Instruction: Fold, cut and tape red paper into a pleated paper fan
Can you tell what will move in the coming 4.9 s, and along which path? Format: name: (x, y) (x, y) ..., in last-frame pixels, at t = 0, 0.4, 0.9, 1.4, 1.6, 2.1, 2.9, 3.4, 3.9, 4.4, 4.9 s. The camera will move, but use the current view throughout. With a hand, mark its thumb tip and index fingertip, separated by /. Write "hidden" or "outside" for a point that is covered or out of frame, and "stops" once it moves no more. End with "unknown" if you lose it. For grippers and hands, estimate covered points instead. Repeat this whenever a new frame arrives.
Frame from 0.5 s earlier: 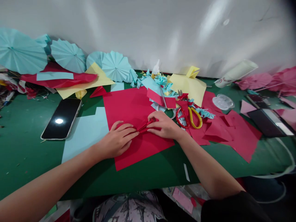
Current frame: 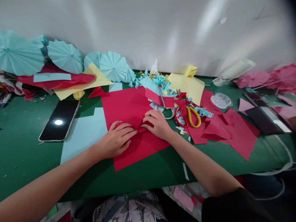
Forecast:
left hand: (129, 139)/(138, 132) (129, 138)/(136, 134) (131, 141)/(136, 138) (131, 143)/(137, 140) (131, 147)/(140, 144) (133, 148)/(141, 139) (132, 148)/(136, 139) (133, 150)/(135, 146) (132, 150)/(136, 140) (133, 151)/(133, 145) (133, 150)/(143, 137)
right hand: (141, 124)/(143, 123) (141, 127)/(137, 125) (144, 130)/(143, 123) (144, 129)/(143, 122) (145, 132)/(144, 124) (145, 128)/(142, 124) (144, 131)/(147, 126) (144, 133)/(146, 127) (143, 130)/(145, 128) (141, 126)/(145, 127) (141, 124)/(145, 127)

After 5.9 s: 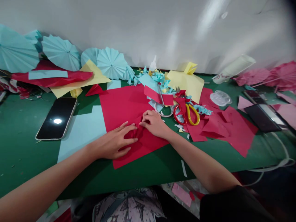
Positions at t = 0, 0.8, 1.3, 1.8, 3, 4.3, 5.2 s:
right hand: (139, 122)/(143, 126) (138, 121)/(143, 125) (135, 122)/(143, 123) (135, 122)/(143, 123) (145, 120)/(147, 120) (137, 118)/(142, 115) (136, 133)/(137, 132)

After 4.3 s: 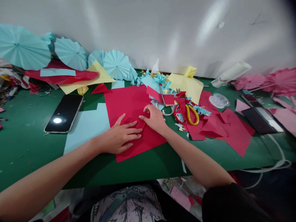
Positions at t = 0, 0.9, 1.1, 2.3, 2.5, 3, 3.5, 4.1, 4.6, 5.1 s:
small folded red paper: (141, 122) (137, 127) (137, 128) (133, 128) (133, 128) (135, 127) (136, 128) (142, 128) stops
left hand: (132, 143)/(142, 138) (130, 138)/(135, 134) (130, 138)/(135, 134) (128, 137)/(129, 137) (127, 139)/(130, 136) (127, 132)/(133, 130) (125, 138)/(130, 136) (130, 136)/(137, 132) (132, 136)/(131, 137) (132, 137)/(130, 138)
right hand: (140, 116)/(144, 113) (138, 130)/(140, 129) (139, 129)/(139, 130) (142, 131)/(135, 132) (142, 131)/(136, 132) (143, 131)/(136, 132) (145, 131)/(140, 132) (148, 132)/(147, 132) (147, 130)/(145, 130) (147, 130)/(145, 130)

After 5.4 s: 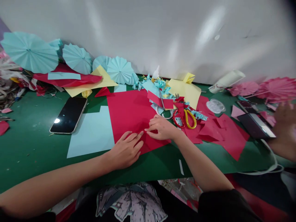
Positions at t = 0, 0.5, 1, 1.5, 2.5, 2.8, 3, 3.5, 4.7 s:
left hand: (141, 151)/(143, 143) (144, 153)/(144, 145) (147, 155)/(145, 146) stops
right hand: (146, 132)/(147, 133) (144, 122)/(146, 127) (142, 124)/(145, 129) (140, 124)/(142, 128) (142, 126)/(143, 127) (143, 127)/(145, 126) (144, 128)/(145, 128) (144, 131)/(145, 133) (144, 130)/(148, 132)

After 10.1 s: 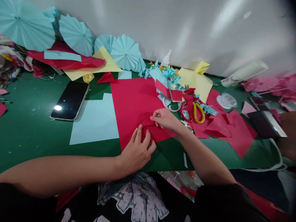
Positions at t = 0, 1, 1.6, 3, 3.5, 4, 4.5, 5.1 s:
left hand: (150, 151)/(152, 141) (151, 150)/(153, 140) (151, 149)/(154, 136) (150, 146)/(147, 137) (149, 146)/(147, 136) (143, 142)/(142, 137) (140, 131)/(139, 132) (143, 131)/(144, 129)
right hand: (150, 118)/(154, 122) (151, 117)/(154, 122) (150, 116)/(155, 122) (148, 121)/(160, 121) (148, 123)/(158, 121) (152, 124)/(160, 122) (149, 126)/(149, 126) (148, 129)/(149, 130)

